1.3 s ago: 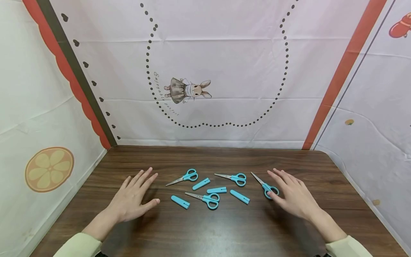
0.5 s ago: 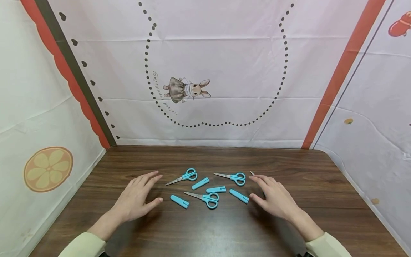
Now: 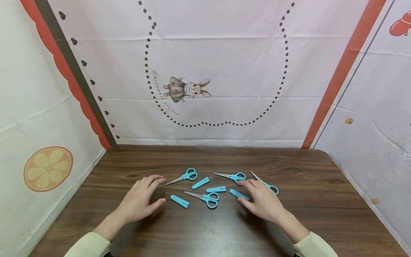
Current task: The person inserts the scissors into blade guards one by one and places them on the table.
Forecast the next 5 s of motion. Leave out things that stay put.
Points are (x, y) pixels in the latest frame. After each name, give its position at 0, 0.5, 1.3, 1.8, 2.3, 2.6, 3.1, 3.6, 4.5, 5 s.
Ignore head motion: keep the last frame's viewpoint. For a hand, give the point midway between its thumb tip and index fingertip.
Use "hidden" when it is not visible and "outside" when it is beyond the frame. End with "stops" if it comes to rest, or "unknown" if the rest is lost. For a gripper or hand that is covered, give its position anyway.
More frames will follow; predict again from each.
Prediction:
left hand: (162, 190) (166, 192) (172, 199) (174, 201) (174, 202) (174, 202) (174, 201) (175, 201) (170, 202) (169, 201)
right hand: (235, 191) (225, 197) (215, 203) (210, 202) (208, 201) stops

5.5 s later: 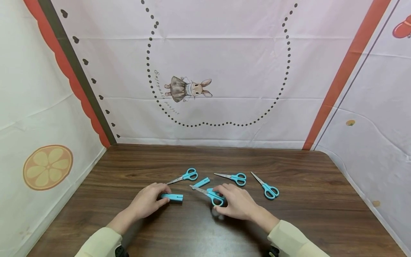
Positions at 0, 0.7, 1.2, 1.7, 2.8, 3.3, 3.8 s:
turquoise-handled scissors: (208, 193) (211, 192) (212, 194) (208, 197) (205, 200) stops
turquoise blade guard: (172, 197) (170, 193) (171, 191) (172, 192) (178, 195) (181, 196) (183, 197)
left hand: (167, 199) (166, 195) (167, 194) (169, 194) (173, 196) (177, 197) (179, 198)

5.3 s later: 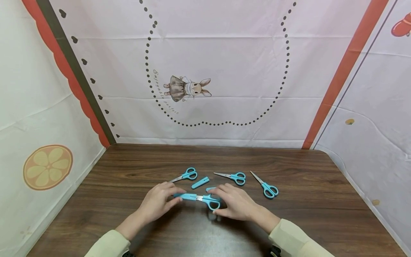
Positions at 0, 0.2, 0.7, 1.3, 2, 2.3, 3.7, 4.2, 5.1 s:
turquoise blade guard: (186, 196) (186, 195) (186, 194) (187, 193) (187, 194) (187, 194) (190, 194) (191, 194) (194, 196)
right hand: (208, 203) (208, 202) (210, 198) (211, 195) (212, 196) (212, 198) stops

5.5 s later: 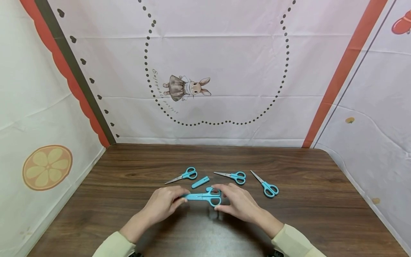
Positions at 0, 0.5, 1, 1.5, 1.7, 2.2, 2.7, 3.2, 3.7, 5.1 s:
turquoise-handled scissors: (204, 196) (201, 198) (198, 199) (194, 198) (193, 198) (190, 197) (186, 197) (183, 197) (180, 197) (179, 199)
turquoise blade guard: (193, 196) (191, 198) (188, 199) (184, 198) (182, 198) (180, 197) (175, 197) (173, 197) (170, 197) (170, 199)
left hand: (186, 199) (184, 201) (180, 202) (177, 202) (175, 201) (173, 200) (169, 200) (166, 199) (163, 200) (160, 202)
right hand: (211, 199) (209, 200) (206, 199) (202, 198) (200, 198) (198, 197) (194, 197) (190, 197) (187, 198) (185, 199)

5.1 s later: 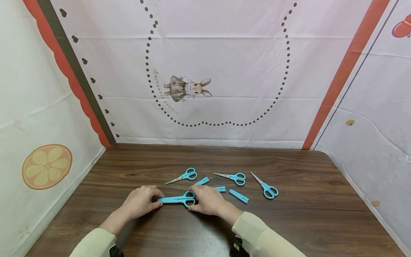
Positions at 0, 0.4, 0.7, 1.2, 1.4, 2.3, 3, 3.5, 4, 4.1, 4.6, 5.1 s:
left hand: (160, 203) (160, 202) (160, 202) (159, 203) (160, 203) (159, 202) (158, 203) (157, 200) (166, 194) (168, 193) (177, 189) (184, 186)
right hand: (185, 199) (184, 200) (185, 200) (184, 200) (184, 200) (185, 200) (187, 199) (190, 199) (193, 192) (195, 190) (202, 180) (205, 176)

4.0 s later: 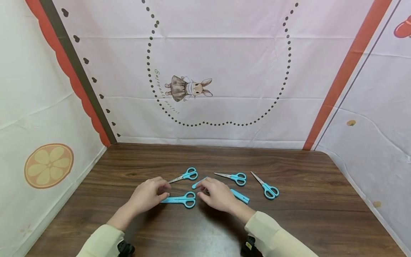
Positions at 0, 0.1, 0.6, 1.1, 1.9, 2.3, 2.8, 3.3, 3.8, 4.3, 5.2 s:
turquoise blade guard: (197, 184) (197, 184) (197, 184) (197, 184) (197, 184) (201, 183) (202, 182) (201, 182) (197, 181) (189, 178) (173, 182)
left hand: (167, 194) (169, 193) (177, 188) (185, 186) (194, 185) (195, 186) (195, 186) (195, 185) (190, 182) (182, 180) (167, 185)
right hand: (194, 192) (196, 189) (202, 180) (206, 176) (208, 173) (208, 173) (208, 174) (207, 174) (208, 173) (204, 172) (196, 172)

